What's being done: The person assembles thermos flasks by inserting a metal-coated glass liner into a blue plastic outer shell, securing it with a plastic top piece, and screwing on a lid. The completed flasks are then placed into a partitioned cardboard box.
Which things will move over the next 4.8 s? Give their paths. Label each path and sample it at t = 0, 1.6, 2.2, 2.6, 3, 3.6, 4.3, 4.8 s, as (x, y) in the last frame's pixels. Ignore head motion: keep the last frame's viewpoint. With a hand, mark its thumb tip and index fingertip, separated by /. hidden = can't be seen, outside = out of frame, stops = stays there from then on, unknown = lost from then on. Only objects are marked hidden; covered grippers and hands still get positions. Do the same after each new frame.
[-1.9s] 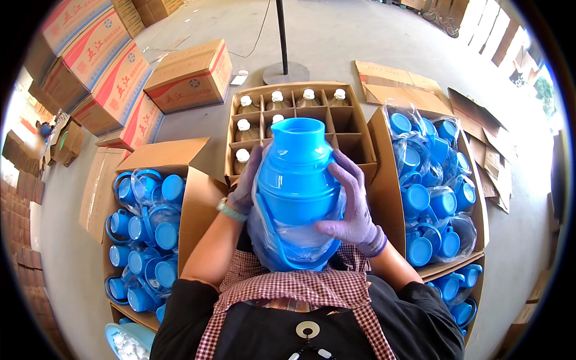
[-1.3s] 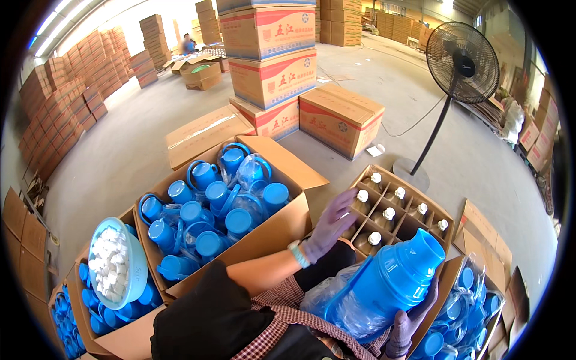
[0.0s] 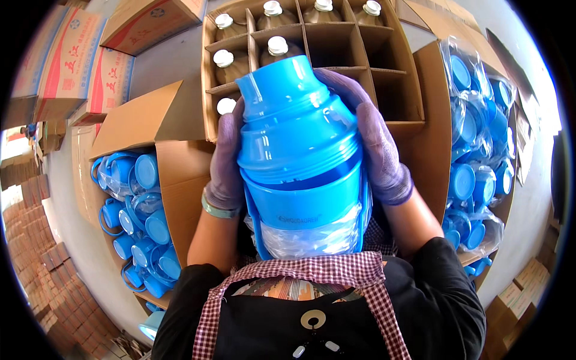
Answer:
blue plastic thermos top piece: (290, 121) (172, 169) (153, 112) (293, 94) (293, 129) (287, 135) (289, 136) (294, 134)
silvered glass liner with white cap: hidden (283, 24) (283, 123) (283, 85) stops
left hand: (217, 116)/(258, 92) (127, 109)/(175, 56) (128, 66)/(187, 24) (240, 54)/(298, 49) (252, 87)/(306, 77) (238, 121)/(287, 83) (237, 124)/(289, 82) (261, 128)/(290, 82)

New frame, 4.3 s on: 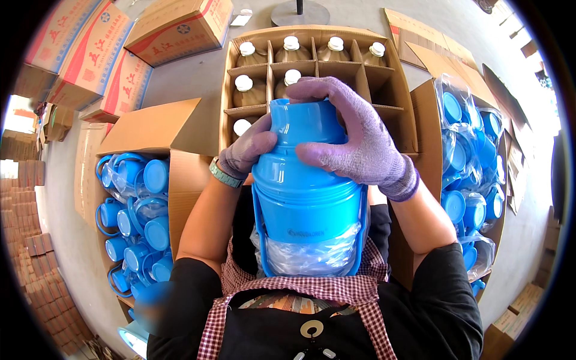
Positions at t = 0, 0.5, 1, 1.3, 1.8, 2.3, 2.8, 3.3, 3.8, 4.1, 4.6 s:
blue plastic thermos shell with handle: (309, 229) (309, 229) (309, 229) (312, 237) (324, 356) (313, 334) (310, 227) (315, 213) (323, 223) (317, 213) (325, 214)
blue plastic thermos top piece: (306, 151) (310, 151) (311, 154) (309, 158) outside (321, 303) (309, 137) (312, 127) (318, 143) (314, 132) (346, 140)
silvered glass liner with white cap: (310, 107) (310, 107) (310, 107) (307, 110) outside (330, 293) (310, 92) (311, 83) (311, 96) (312, 87) (342, 82)
clear plastic bag: (309, 256) (309, 256) (309, 256) (311, 263) (311, 296) (311, 332) (309, 255) (316, 245) (323, 251) (316, 242) (319, 242)
left hand: (267, 135)/(306, 109) (286, 141)/(306, 110) (287, 146)/(305, 112) (292, 152)/(303, 110) outside/(365, 280) (293, 335)/(326, 195) (280, 108)/(315, 111) (245, 101)/(282, 108) (277, 204)/(279, 181) (249, 190)/(263, 161) (320, 138)/(336, 151)
right hand: (301, 159)/(296, 93) (323, 160)/(308, 93) (329, 156)/(310, 97) (333, 161)/(308, 96) outside (332, 340)/(367, 237) (318, 132)/(326, 81) (352, 109)/(322, 80) (378, 171)/(365, 149) (382, 177)/(355, 140) (358, 161)/(316, 55)

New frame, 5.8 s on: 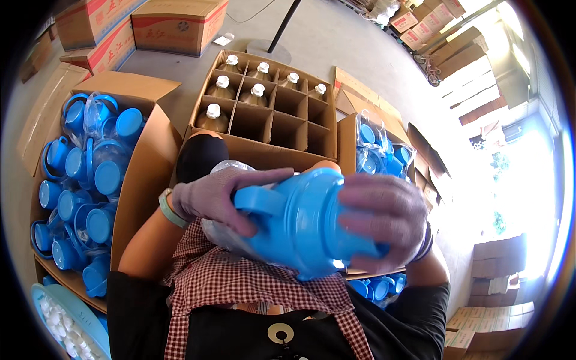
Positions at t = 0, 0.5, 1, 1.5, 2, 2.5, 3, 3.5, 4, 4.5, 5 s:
blue plastic thermos shell with handle: (265, 220) (266, 214) (245, 140) (247, 143) (252, 142) (234, 141) (307, 214) (365, 216) (438, 245) (411, 248) (392, 244)
blue plastic thermos top piece: (337, 225) (256, 147) (188, 81) (178, 58) (185, 59) (187, 55) (324, 192) (374, 238) (458, 283) (428, 260) (399, 252)
silvered glass liner with white cap: hidden (252, 110) hidden hidden hidden (181, 27) (335, 186) (380, 252) hidden hidden hidden
clear plastic bag: (229, 225) (247, 183) (260, 155) (264, 173) (272, 177) (267, 185) (285, 212) (387, 188) (437, 260) (415, 252) (391, 242)
left hand: (252, 239)/(290, 169) (208, 172)/(206, 134) (162, 143)/(188, 127) (164, 128)/(189, 116) (174, 129)/(194, 117) (164, 126)/(185, 113) (283, 164)/(272, 149) (395, 141)/(409, 123) (341, 217)/(357, 207) (280, 148)/(288, 131) (262, 158)/(274, 141)
right hand: (349, 254)/(345, 211) (401, 196)/(404, 181) (314, 192)/(319, 166) (294, 186)/(298, 170) (297, 193)/(293, 174) (325, 190)/(322, 181) (351, 234)/(363, 170) (352, 263)/(391, 224) (450, 279)/(473, 282) (432, 263)/(439, 261) (399, 254)/(407, 239)

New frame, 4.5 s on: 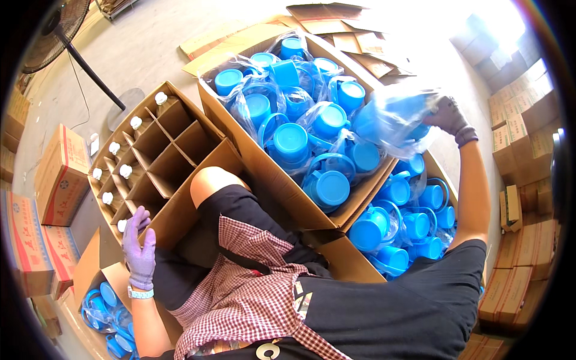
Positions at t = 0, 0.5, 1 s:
blue plastic thermos shell with handle: (387, 121) (369, 127) hidden
blue plastic thermos top piece: (419, 117) (384, 127) hidden
clear plastic bag: (396, 121) (366, 127) (387, 125)
left hand: (150, 230)/(141, 209) (159, 241)/(151, 218) (129, 264)/(116, 245)
right hand: (425, 118)/(432, 106) (386, 130)/(379, 108) (348, 103)/(359, 87)

